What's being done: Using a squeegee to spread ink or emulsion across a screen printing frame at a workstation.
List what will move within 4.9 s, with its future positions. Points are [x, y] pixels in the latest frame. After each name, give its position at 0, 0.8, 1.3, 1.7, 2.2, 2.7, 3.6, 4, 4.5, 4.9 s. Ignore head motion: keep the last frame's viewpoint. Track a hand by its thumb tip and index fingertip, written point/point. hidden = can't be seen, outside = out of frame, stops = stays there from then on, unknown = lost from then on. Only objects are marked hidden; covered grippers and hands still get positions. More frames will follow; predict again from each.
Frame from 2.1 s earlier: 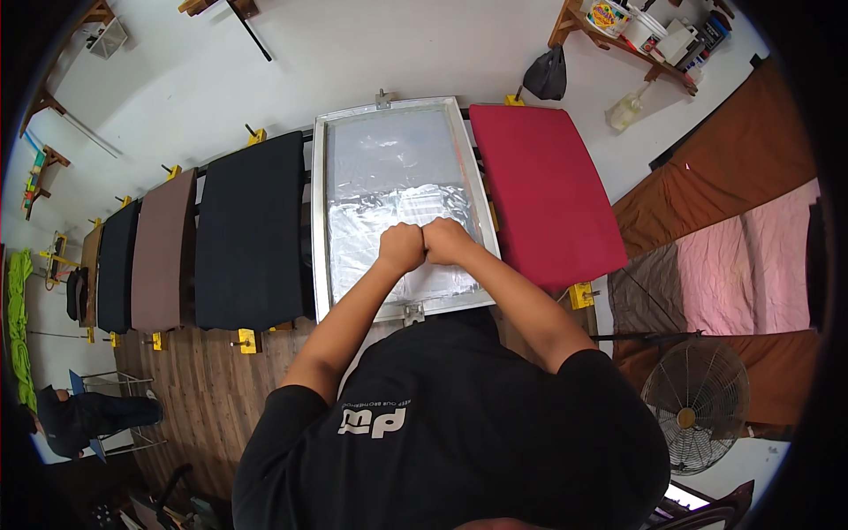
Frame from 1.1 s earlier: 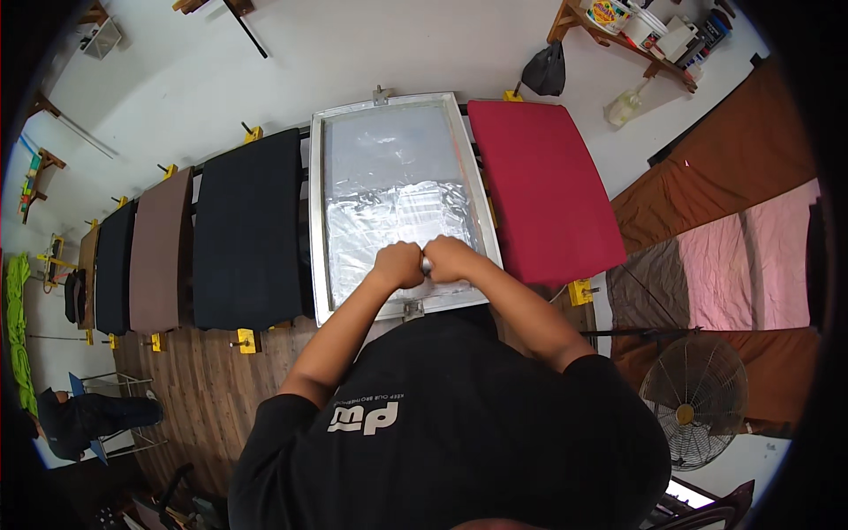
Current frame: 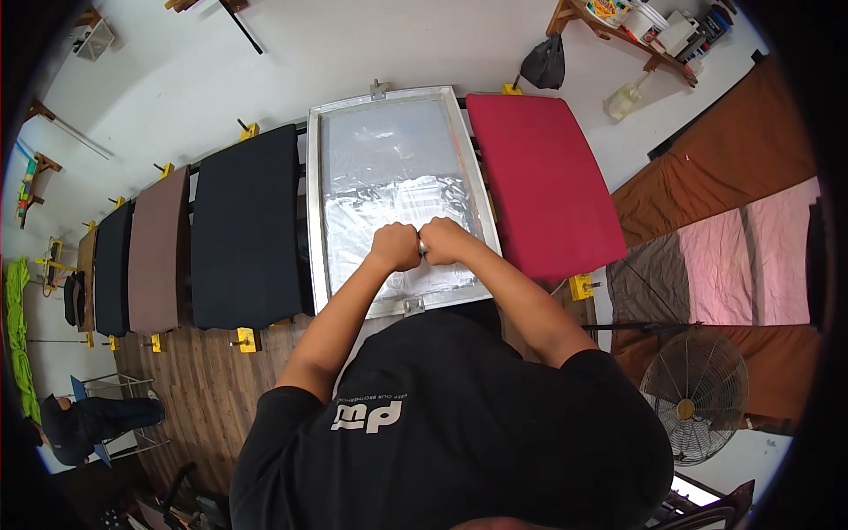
aluminium-handled squeegee: [421, 248] [424, 241] [426, 288] [423, 245] [424, 257] [422, 251] [425, 256] [429, 269] [428, 285] [423, 251]
left hand: [411, 254]/[407, 249] [416, 251]/[411, 246] [419, 289]/[413, 284] [412, 255]/[408, 251] [411, 265]/[408, 261] [414, 261]/[409, 256] [417, 261]/[411, 257] [419, 277]/[414, 272] [418, 288]/[414, 284] [413, 256]/[410, 254]
right hand: [433, 256]/[433, 249] [435, 250]/[433, 245] [435, 289]/[435, 283] [436, 253]/[433, 248] [436, 266]/[436, 260] [435, 260]/[433, 253] [437, 261]/[435, 255] [442, 275]/[439, 270] [440, 286]/[438, 280] [434, 257]/[432, 250]

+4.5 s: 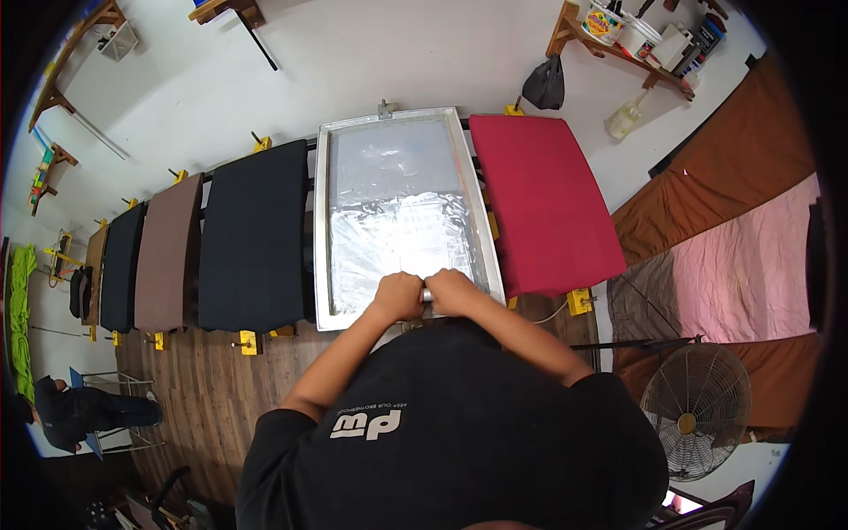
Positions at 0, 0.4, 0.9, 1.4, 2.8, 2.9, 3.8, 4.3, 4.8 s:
aluminium-handled squeegee: [427, 295] [423, 262] [425, 271] [426, 280] [425, 260] [422, 246] [424, 269] [423, 247] [425, 285]
left hand: [417, 298]/[413, 294] [413, 267]/[411, 265] [418, 277]/[412, 274] [413, 290]/[411, 285] [416, 269]/[412, 266] [415, 255]/[410, 250] [422, 272]/[418, 265] [415, 257]/[410, 253] [421, 296]/[410, 289]
right hand: [438, 297]/[436, 291] [433, 268]/[432, 262] [437, 278]/[434, 271] [437, 285]/[435, 281] [437, 268]/[434, 264] [433, 254]/[431, 248] [432, 276]/[433, 266] [434, 258]/[432, 252] [437, 294]/[438, 288]

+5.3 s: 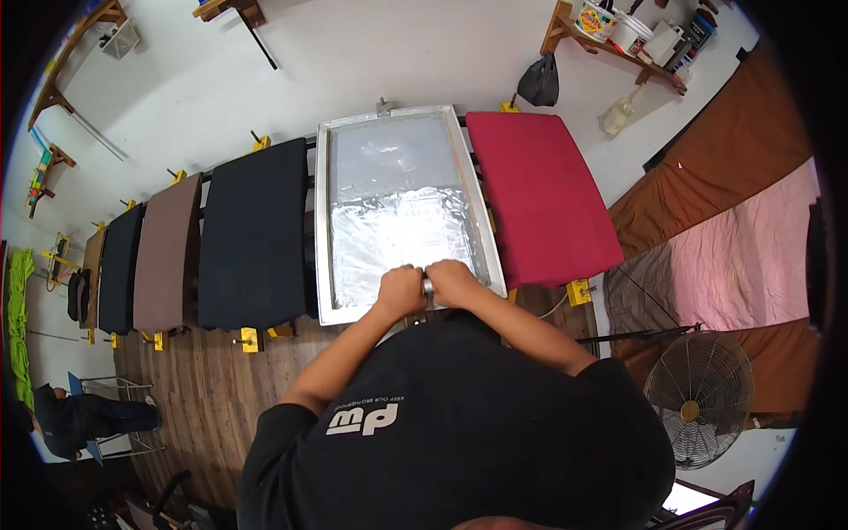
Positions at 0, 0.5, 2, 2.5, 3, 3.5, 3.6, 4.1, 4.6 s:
aluminium-handled squeegee: [428, 286] [422, 246] [428, 291] [429, 280] [422, 244] [430, 279] [428, 267] [429, 291] [425, 266]
left hand: [419, 286]/[416, 280] [412, 254]/[408, 248] [420, 288]/[417, 282] [419, 279]/[418, 272] [416, 254]/[410, 250] [423, 289]/[415, 283] [421, 279]/[414, 274] [420, 293]/[416, 287] [416, 273]/[411, 270]
right hand: [435, 286]/[433, 278] [434, 252]/[432, 247] [439, 289]/[436, 281] [437, 281]/[435, 274] [434, 252]/[431, 246] [443, 286]/[442, 280] [442, 276]/[440, 269] [443, 295]/[441, 289] [439, 273]/[438, 268]

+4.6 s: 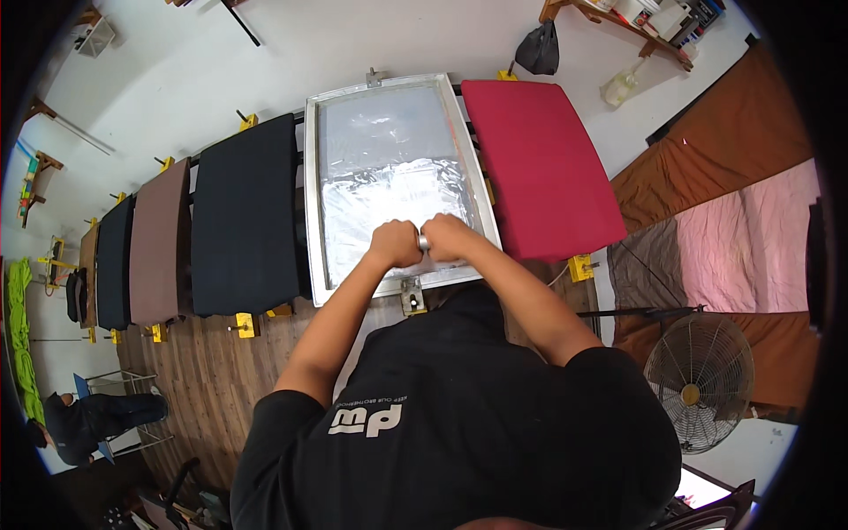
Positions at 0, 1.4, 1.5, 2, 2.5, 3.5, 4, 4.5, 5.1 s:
aluminium-handled squeegee: [423, 242] [428, 260] [429, 263] [428, 261] [422, 225] [428, 261] [420, 225] [429, 284] [432, 280]
left hand: [413, 250]/[408, 247] [423, 266]/[413, 259] [422, 270]/[413, 263] [417, 263]/[416, 256] [416, 231]/[409, 228] [418, 266]/[415, 261] [413, 234]/[407, 229] [425, 295]/[420, 274] [303, 279]/[311, 280]
right hand: [437, 249]/[435, 244] [440, 267]/[439, 259] [441, 270]/[439, 262] [438, 264]/[437, 257] [435, 230]/[432, 225] [441, 265]/[439, 258] [436, 232]/[433, 229] [440, 290]/[436, 274] [516, 251]/[503, 257]

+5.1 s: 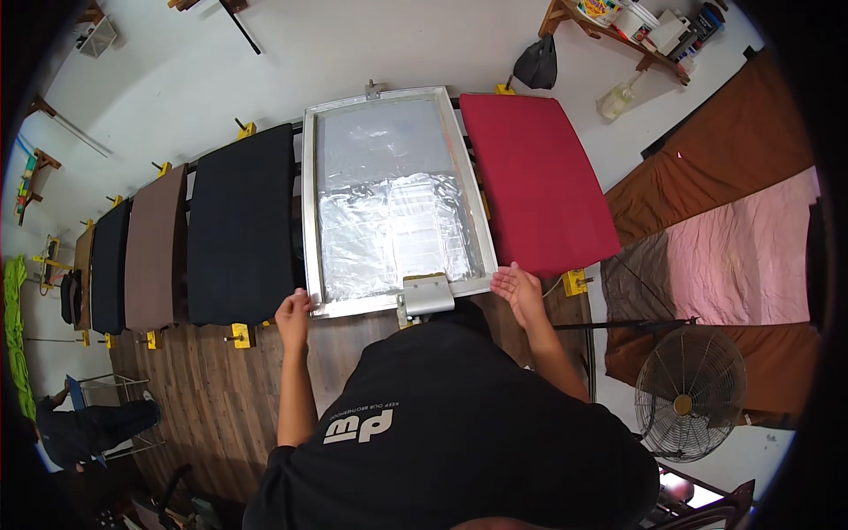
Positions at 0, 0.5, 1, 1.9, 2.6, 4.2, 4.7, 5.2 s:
left hand: [299, 291]/[306, 293] [281, 279]/[316, 276] [303, 292]/[302, 285] [299, 296]/[299, 290] [305, 292]/[305, 285] [283, 283]/[297, 281] [285, 278]/[297, 289] [250, 273]/[272, 257]
right hand: [510, 265]/[497, 270] [521, 255]/[508, 258] [508, 258]/[493, 252] [508, 253]/[502, 253] [516, 252]/[501, 251] [518, 251]/[500, 255] [520, 248]/[504, 254] [534, 229]/[508, 226]

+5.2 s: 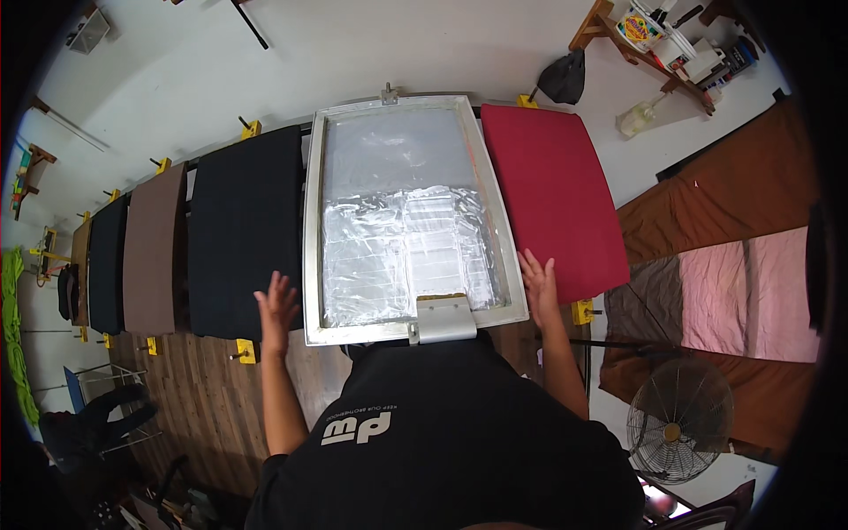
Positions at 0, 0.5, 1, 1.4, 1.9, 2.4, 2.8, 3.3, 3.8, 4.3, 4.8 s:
aluminium-handled squeegee: [445, 318] [445, 318] [445, 318] [445, 318] [445, 318] [445, 318] [439, 319] [439, 268] [435, 273] [437, 283] [436, 280]
left hand: [255, 292]/[278, 272] [291, 287]/[308, 273] [295, 282]/[310, 276] [299, 282]/[310, 276] [309, 283]/[320, 273] [325, 292]/[311, 279] [443, 338]/[436, 301] [433, 287]/[424, 269] [429, 281]/[418, 272] [429, 287]/[422, 280] [429, 279]/[424, 273]
right hand: [552, 258]/[524, 250] [531, 255]/[499, 254] [526, 253]/[497, 255] [516, 255]/[493, 256] [506, 258]/[492, 256] [501, 270]/[512, 256] [449, 332]/[442, 305] [437, 279]/[442, 260] [446, 279]/[444, 268] [443, 289]/[442, 277] [442, 280]/[441, 270]

